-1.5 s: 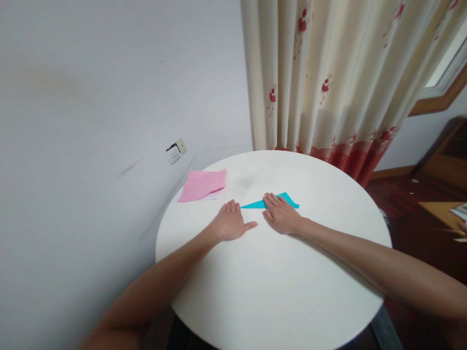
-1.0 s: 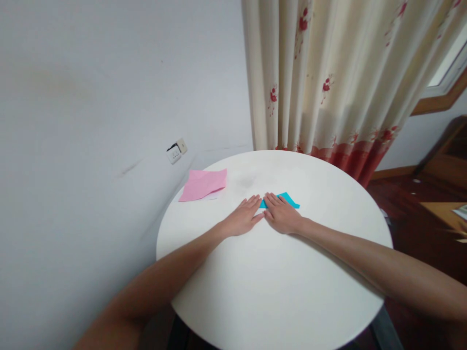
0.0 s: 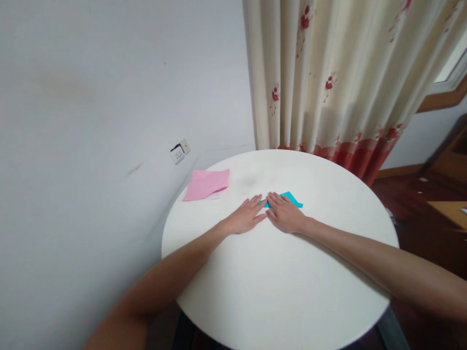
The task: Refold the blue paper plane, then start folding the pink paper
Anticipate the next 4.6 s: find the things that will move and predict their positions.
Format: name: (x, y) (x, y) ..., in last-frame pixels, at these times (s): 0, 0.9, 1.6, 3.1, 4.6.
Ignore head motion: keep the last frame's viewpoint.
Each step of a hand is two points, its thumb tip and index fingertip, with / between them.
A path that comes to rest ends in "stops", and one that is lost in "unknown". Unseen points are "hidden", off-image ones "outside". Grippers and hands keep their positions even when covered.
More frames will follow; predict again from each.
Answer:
left hand: (268, 215)/(268, 200) (267, 218)/(268, 201) (268, 218)/(267, 201) (255, 210)/(252, 196) (262, 211)/(266, 200)

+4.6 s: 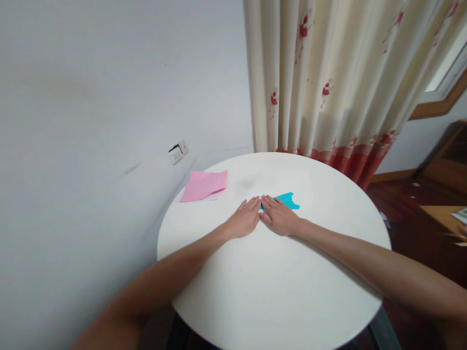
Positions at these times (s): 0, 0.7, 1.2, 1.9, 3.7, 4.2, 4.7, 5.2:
left hand: (260, 213)/(264, 202) (264, 219)/(261, 202) (260, 222)/(253, 204) (248, 209)/(243, 195) unknown
right hand: (260, 214)/(261, 200) (263, 212)/(261, 200) (262, 213)/(261, 200) (263, 213)/(261, 200) (263, 212)/(262, 199) (264, 213)/(263, 200) (272, 203)/(282, 189) (262, 213)/(262, 200)

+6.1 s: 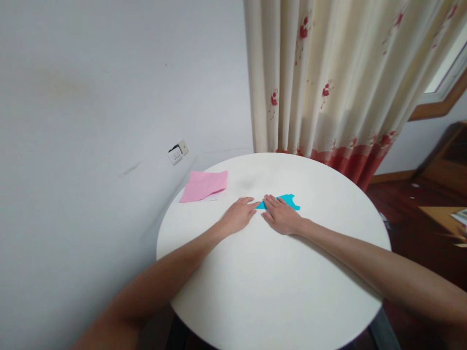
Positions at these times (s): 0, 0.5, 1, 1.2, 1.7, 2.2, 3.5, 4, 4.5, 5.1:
blue paper plane: (280, 202) (272, 203) (277, 203) (274, 205) (263, 212) (264, 218) (267, 206) (267, 205) (277, 200) (271, 202)
left hand: (254, 209)/(260, 202) (256, 212)/(260, 204) (253, 206)/(255, 203) (251, 205)/(251, 205) (249, 212)/(250, 211) (248, 217)/(248, 218) (256, 209)/(256, 213) (256, 208)/(259, 206) (257, 207)/(263, 207) (266, 222)/(265, 204)
right hand: (263, 213)/(263, 200) (276, 201)/(289, 189) (264, 213)/(262, 202) (263, 213)/(261, 204) (268, 211)/(265, 214) (268, 215)/(267, 212) (271, 204)/(270, 206) (272, 201)/(267, 203) (263, 213)/(261, 201) (275, 203)/(277, 192)

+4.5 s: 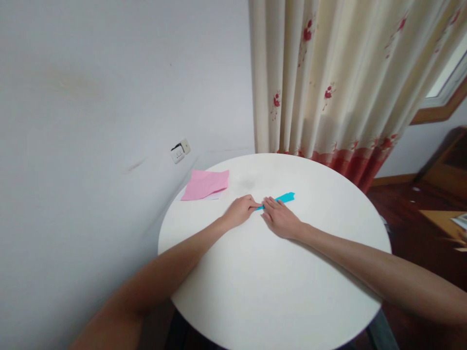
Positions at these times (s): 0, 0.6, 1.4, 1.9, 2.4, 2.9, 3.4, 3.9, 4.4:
blue paper plane: (279, 200) (272, 202) (275, 201) (277, 199) (278, 199) (279, 198) (279, 208) (283, 204) (291, 190)
left hand: (258, 207)/(264, 207) (267, 222)/(267, 203) (258, 228)/(249, 207) (266, 220)/(266, 203) (266, 221)/(265, 203) (259, 208)/(261, 206) (269, 213)/(270, 219) (260, 199)/(262, 206) (263, 200)/(263, 207)
right hand: (265, 212)/(263, 201) (276, 203)/(279, 192) (266, 212)/(265, 198) (269, 211)/(267, 198) (296, 184)/(295, 182) (301, 177)/(293, 172) (290, 184)/(284, 182) (269, 241)/(272, 243) (284, 217)/(288, 219)

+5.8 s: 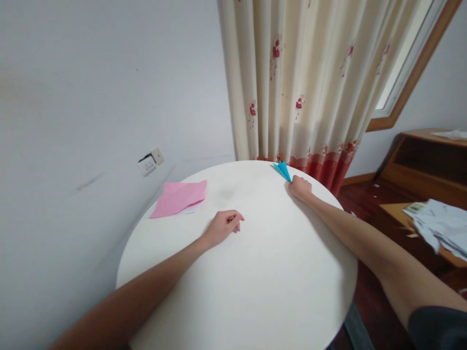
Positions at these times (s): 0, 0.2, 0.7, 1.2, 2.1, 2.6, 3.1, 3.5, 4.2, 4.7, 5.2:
pink paper sheet: (180, 197) (180, 197) (180, 197) (180, 197) (180, 197) (180, 197) (180, 200) (182, 202) (237, 225) (238, 224) (238, 221)
left hand: (243, 216)/(244, 223) (243, 216)/(245, 223) (242, 217)/(243, 223) (238, 217)/(239, 223) (233, 217)/(236, 221) (212, 203)/(214, 201) (194, 208)/(192, 200) (194, 200)/(195, 201) (227, 211)/(230, 206) (239, 229)/(239, 210) (226, 219)/(226, 205)
right hand: (293, 183)/(295, 182) (294, 183)/(295, 182) (293, 182)/(296, 180) (269, 197)/(270, 200) (255, 209)/(257, 211) (256, 209)/(257, 211) (256, 209)/(256, 211) (256, 208)/(256, 211) (261, 199)/(255, 198) (242, 229)/(239, 209) (245, 220)/(243, 207)

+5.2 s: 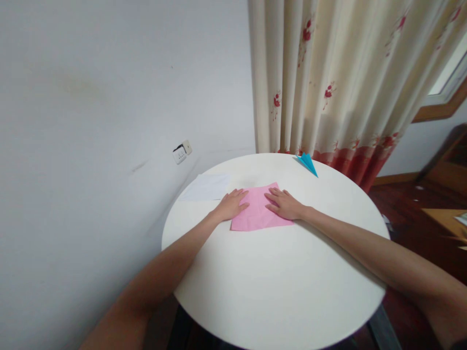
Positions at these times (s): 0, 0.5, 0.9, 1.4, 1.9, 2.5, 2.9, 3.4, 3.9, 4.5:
left hand: (249, 204)/(248, 192) (241, 204)/(235, 186) (244, 209)/(238, 181) (244, 198)/(234, 174) (244, 194)/(243, 192) (235, 196)/(243, 198) (261, 209)/(266, 200) (260, 208)/(263, 197) (261, 209)/(263, 198) unknown
right hand: (267, 206)/(265, 195) (276, 195)/(279, 183) (275, 196)/(277, 182) (277, 191)/(280, 175) (277, 193)/(278, 185) (288, 195)/(282, 197) (277, 199)/(268, 196) (262, 213)/(259, 198) (260, 211)/(262, 198) (263, 210)/(263, 196)

